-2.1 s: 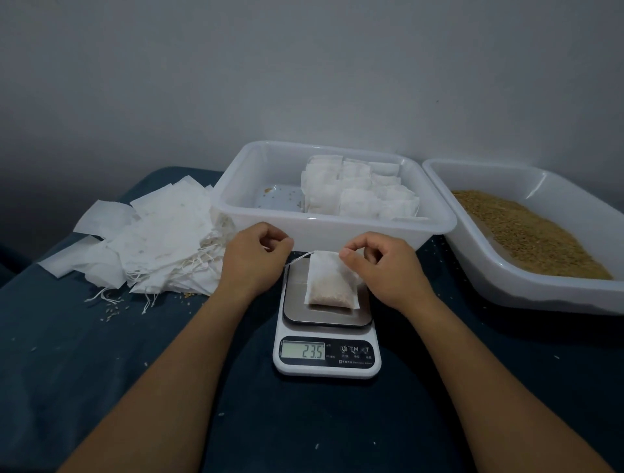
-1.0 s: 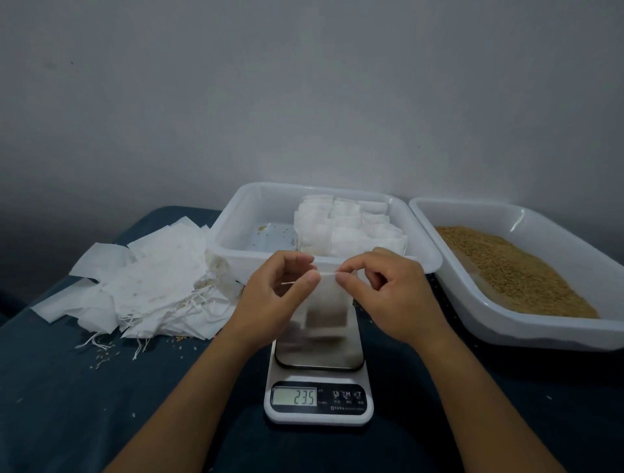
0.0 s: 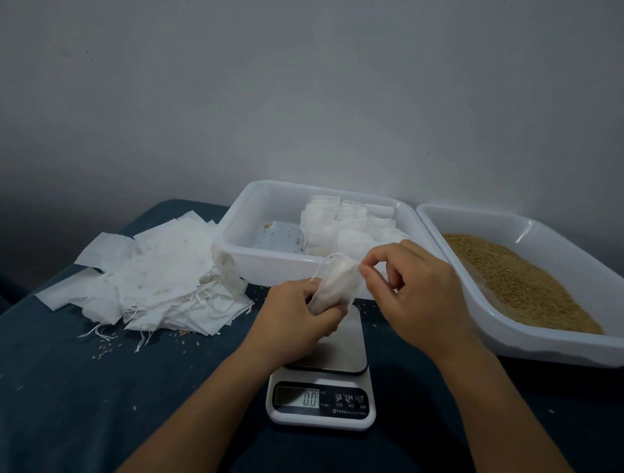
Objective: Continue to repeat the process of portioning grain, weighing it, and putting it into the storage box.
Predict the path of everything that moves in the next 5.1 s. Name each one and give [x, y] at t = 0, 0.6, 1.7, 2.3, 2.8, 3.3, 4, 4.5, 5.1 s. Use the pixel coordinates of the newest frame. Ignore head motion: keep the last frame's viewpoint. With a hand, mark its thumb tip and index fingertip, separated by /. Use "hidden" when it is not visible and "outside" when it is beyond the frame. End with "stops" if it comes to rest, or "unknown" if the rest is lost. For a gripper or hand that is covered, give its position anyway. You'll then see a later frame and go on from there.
white drawstring pouch: [334, 283] [341, 301] [345, 295] [350, 297] [342, 303] [345, 302] [345, 303] [342, 289] [324, 282]
left hand: [341, 307]/[334, 314] [347, 309]/[338, 321] [352, 295]/[340, 315] [358, 308]/[351, 315] [352, 309]/[339, 321] [354, 307]/[343, 319] [363, 315]/[348, 316] [367, 316]/[374, 293] [344, 304]/[338, 295]
right hand: [364, 268]/[366, 272] [361, 287]/[366, 288] [382, 276]/[377, 270] [385, 290]/[384, 266] [364, 297]/[365, 288] [370, 294]/[374, 282] [362, 302]/[367, 301] [357, 278]/[364, 277] [478, 275]/[494, 276]

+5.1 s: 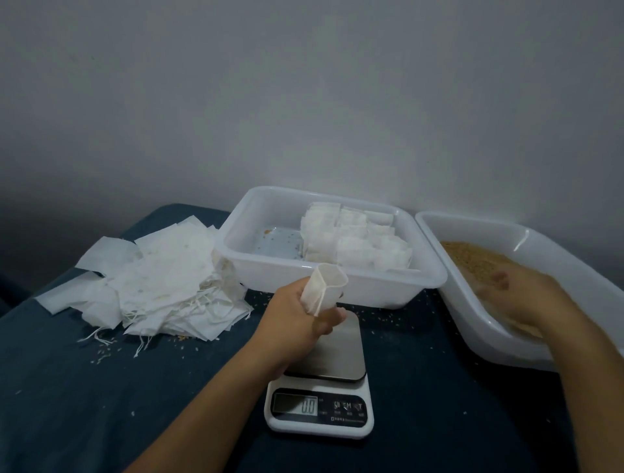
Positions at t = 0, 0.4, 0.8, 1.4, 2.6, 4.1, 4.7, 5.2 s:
white drawstring pouch: [323, 289] [318, 287] [312, 287] [300, 287] [308, 283] [308, 287] [307, 287] [304, 280]
clear plastic scoop: [487, 300] [483, 291] [498, 242] [380, 272] [489, 270] [367, 262] [369, 262] [386, 253]
left hand: [343, 311]/[337, 302] [337, 308]/[334, 302] [327, 302]/[320, 302] [314, 299]/[306, 298] [317, 299]/[309, 294] [317, 295]/[309, 293] [318, 295]/[310, 293] [325, 297]/[323, 287]
right hand: [475, 283]/[491, 284] [486, 304]/[504, 319] [505, 262]/[521, 273] [445, 292]/[425, 264] [496, 271]/[511, 286] [430, 270]/[410, 244] [432, 272]/[415, 245] [432, 290]/[423, 267]

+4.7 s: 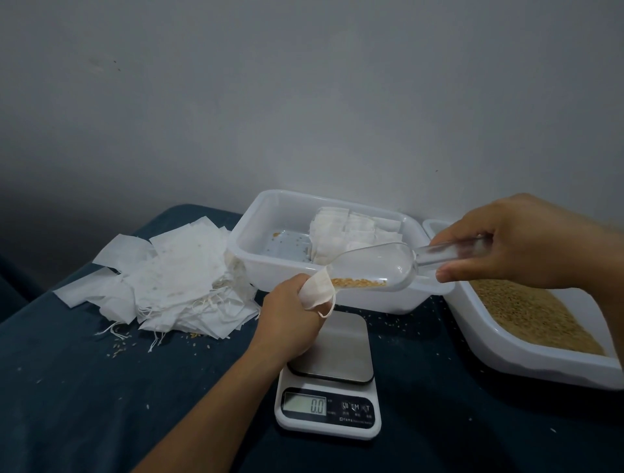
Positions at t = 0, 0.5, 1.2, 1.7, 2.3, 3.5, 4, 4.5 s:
white drawstring pouch: [318, 290] [316, 283] [344, 309] [339, 324] [328, 322] [328, 321] [327, 322] [331, 279]
clear plastic scoop: [390, 266] [399, 260] [364, 227] [352, 241] [373, 240] [490, 307] stops
left hand: [328, 298]/[321, 296] [336, 300]/[333, 290] [367, 328]/[367, 298] [331, 308]/[334, 285] [304, 294]/[304, 277] [295, 289]/[296, 280] [303, 292]/[301, 281] [344, 294]/[337, 273]
right hand: [446, 278]/[428, 252] [443, 296]/[433, 274] [360, 299]/[387, 302] [351, 305]/[366, 310] [378, 282]/[388, 285] [498, 242]/[496, 241] [332, 301]/[338, 309] [346, 260]/[349, 266]

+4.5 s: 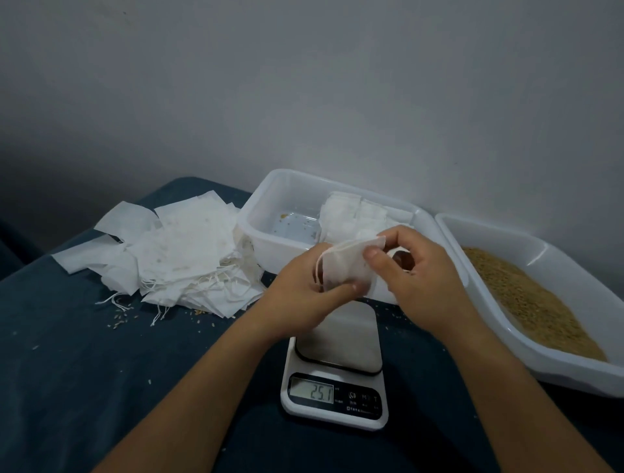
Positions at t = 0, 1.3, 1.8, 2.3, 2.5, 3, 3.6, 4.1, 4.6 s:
white drawstring pouch: hidden hidden [191, 239] [309, 200] [382, 222] [371, 289] [362, 285] [357, 294] [371, 306]
left hand: [362, 282]/[354, 259] [334, 293]/[334, 288] unknown
right hand: [368, 247]/[370, 253] [248, 212]/[249, 203] [193, 259]/[203, 263] [344, 212]/[342, 227] [411, 243]/[404, 260] [375, 278]/[366, 288] [375, 284]/[369, 298] [356, 310]/[358, 295] [368, 306]/[370, 309]

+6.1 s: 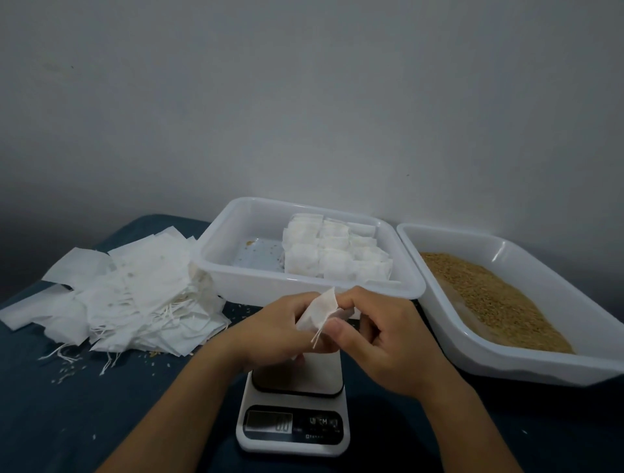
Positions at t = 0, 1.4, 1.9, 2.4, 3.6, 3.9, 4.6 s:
white drawstring pouch: [321, 312] [333, 320] [326, 307] [324, 308] [307, 295] [310, 300] [314, 304]
clear plastic scoop: [464, 310] [460, 292] [446, 266] [449, 285] [382, 277] [386, 288] [363, 276]
left hand: [342, 337]/[344, 320] [348, 347]/[348, 323] [341, 329]/[334, 318] [334, 327]/[329, 323] [330, 313]/[324, 295] [327, 319]/[324, 303] [329, 323]/[331, 311]
right hand: [329, 319]/[332, 319] [464, 287]/[492, 295] [452, 266]/[471, 290] [447, 279]/[466, 298] [440, 291]/[429, 276] [449, 290]/[434, 268] [410, 272]/[400, 247]

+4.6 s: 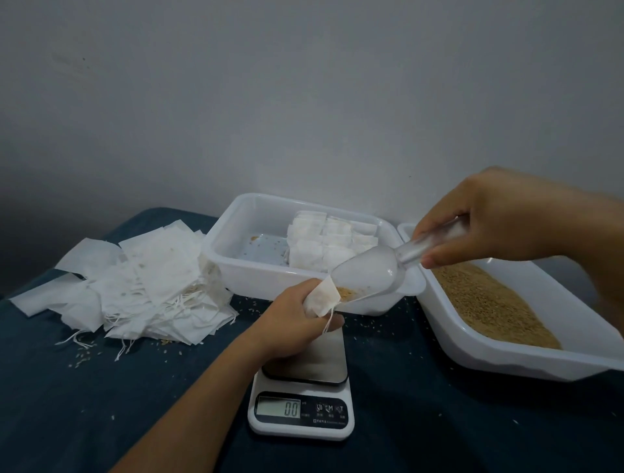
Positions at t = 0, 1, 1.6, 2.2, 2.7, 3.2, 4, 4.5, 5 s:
white drawstring pouch: [322, 297] [322, 292] [318, 288] [313, 286] [319, 293] [312, 283] [331, 301] [323, 307] [314, 333]
clear plastic scoop: [380, 269] [461, 291] [459, 225] [384, 271] [377, 267] [404, 211] [362, 221] [352, 235] [312, 266]
left hand: [335, 316]/[337, 304] [342, 312]/[339, 294] [340, 309]/[336, 289] [335, 305]/[330, 289] [336, 311]/[332, 299] [339, 305]/[332, 289] [340, 312]/[349, 293] [315, 298]/[311, 312] [306, 325]/[309, 305]
right hand: [420, 268]/[409, 245] [461, 297]/[482, 307] [482, 236]/[479, 247] [443, 280]/[432, 258] [422, 266]/[408, 246] [441, 255]/[453, 260] [350, 287]/[369, 297] [334, 299]/[352, 305] [323, 327]/[345, 330]

